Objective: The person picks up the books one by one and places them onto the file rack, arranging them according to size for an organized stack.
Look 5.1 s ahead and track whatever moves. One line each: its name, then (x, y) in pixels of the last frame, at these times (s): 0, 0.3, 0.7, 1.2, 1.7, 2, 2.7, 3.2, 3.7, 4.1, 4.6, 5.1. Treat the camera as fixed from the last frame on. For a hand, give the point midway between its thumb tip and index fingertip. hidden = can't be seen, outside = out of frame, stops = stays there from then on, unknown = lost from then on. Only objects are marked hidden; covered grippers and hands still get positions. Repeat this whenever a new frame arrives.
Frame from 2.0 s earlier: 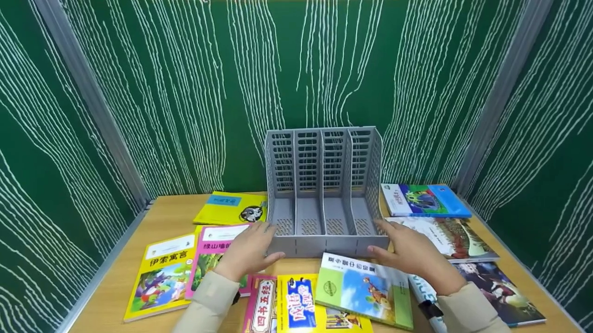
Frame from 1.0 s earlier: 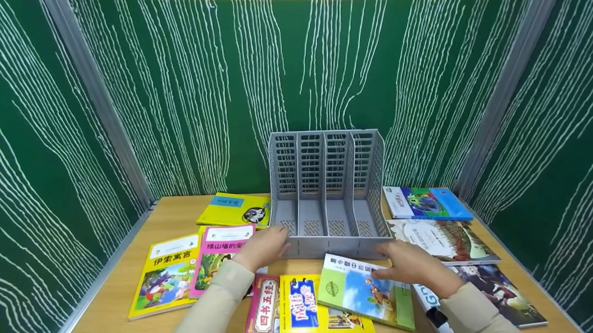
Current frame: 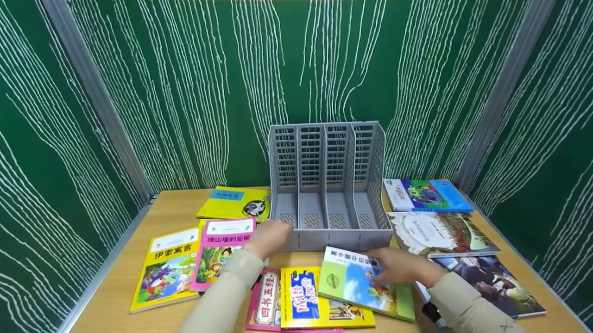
green and white book with blue sky illustration: (367, 282) (367, 283) (367, 282) (367, 281) (367, 277) (365, 272) (359, 244) (352, 221) (344, 211) (330, 216) (319, 221) (301, 202)
left hand: (302, 231) (303, 231) (303, 231) (302, 230) (301, 231) (302, 232) (305, 229) (305, 214) (315, 210) (325, 211) (319, 210) (303, 193)
right hand: (379, 267) (380, 268) (381, 268) (382, 265) (376, 258) (375, 251) (378, 224) (382, 207) (378, 203) (364, 208) (350, 213) (353, 208)

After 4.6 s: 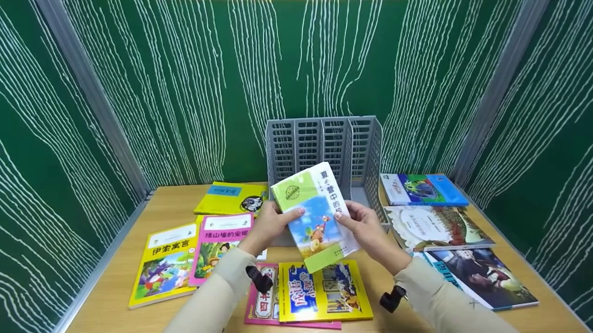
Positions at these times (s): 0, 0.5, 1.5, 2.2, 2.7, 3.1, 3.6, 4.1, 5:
green and white book with blue sky illustration: (316, 216) (298, 197) (266, 159) (276, 170) (279, 181) (280, 185) stops
left hand: (316, 204) (300, 188) (272, 155) (284, 166) (289, 175) (291, 180) (289, 186) (283, 190) (283, 187)
right hand: (347, 208) (350, 202) (356, 220) (355, 226) stops

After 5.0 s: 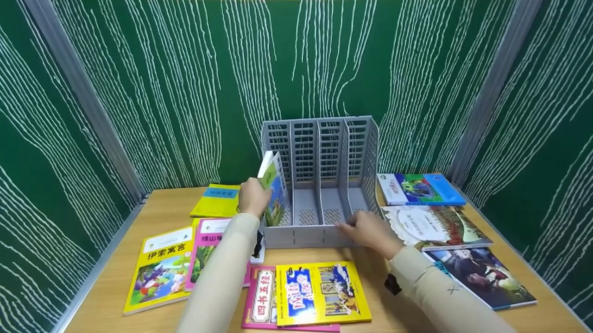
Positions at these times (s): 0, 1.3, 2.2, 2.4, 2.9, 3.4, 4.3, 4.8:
yellow book with blue title panel: (322, 293) (322, 293) (322, 293) (321, 293) (321, 294) (317, 286) (316, 240) (322, 210)
left hand: (280, 188) (289, 214) (299, 229) (300, 229) (300, 229) (300, 228) (291, 209) (279, 198)
right hand: (353, 228) (344, 258) (342, 304) (344, 306) (348, 303) (347, 291) (351, 239) (358, 216)

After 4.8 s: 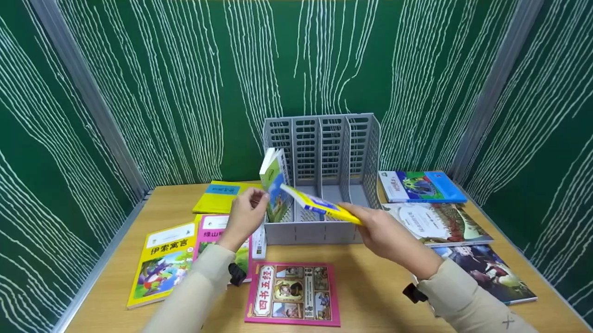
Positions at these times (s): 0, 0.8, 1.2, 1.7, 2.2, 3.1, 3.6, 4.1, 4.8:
yellow book with blue title panel: (323, 206) (324, 201) (323, 202) (318, 194) (301, 177) (270, 172) (274, 178) (277, 183) (283, 188)
left hand: (280, 194) (319, 200) (313, 195) (307, 188) (288, 176) (270, 173) (276, 176) (284, 183) (290, 183)
right hand: (359, 212) (352, 207) (349, 209) (347, 207) (356, 203) (360, 220) (362, 226) stops

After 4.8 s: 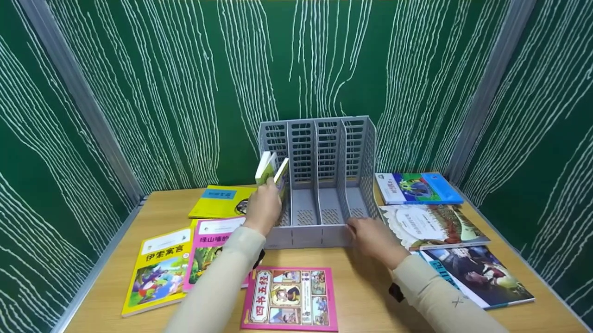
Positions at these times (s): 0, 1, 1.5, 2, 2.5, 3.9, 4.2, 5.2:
pink book with picture panels: (289, 297) (289, 297) (289, 297) (289, 297) (289, 297) (291, 299) (290, 294) (297, 263)
left hand: (286, 186) (280, 181) (279, 180) (283, 189) (293, 219) (295, 226) (295, 226) (297, 215)
right hand: (360, 229) (361, 228) (359, 228) (350, 227) (335, 263) (330, 316) (332, 308) (342, 259)

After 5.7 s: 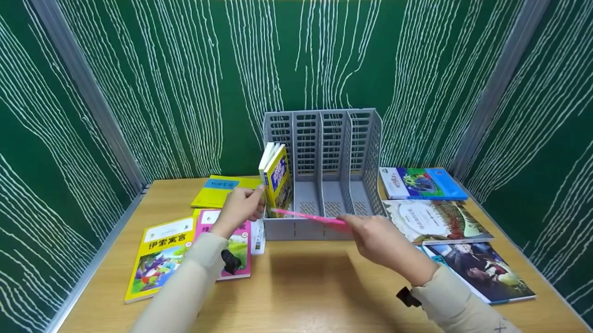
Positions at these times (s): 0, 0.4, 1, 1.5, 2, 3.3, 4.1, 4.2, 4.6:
pink book with picture panels: (315, 218) (317, 199) (314, 195) (311, 197) (302, 191) (271, 177) (282, 182) stops
left hand: (276, 195) (272, 192) (288, 185) (296, 188) (286, 179) (270, 170) (289, 175) (290, 175) (288, 169)
right hand: (356, 221) (358, 208) (350, 205) (343, 206) (346, 205) (362, 221) stops

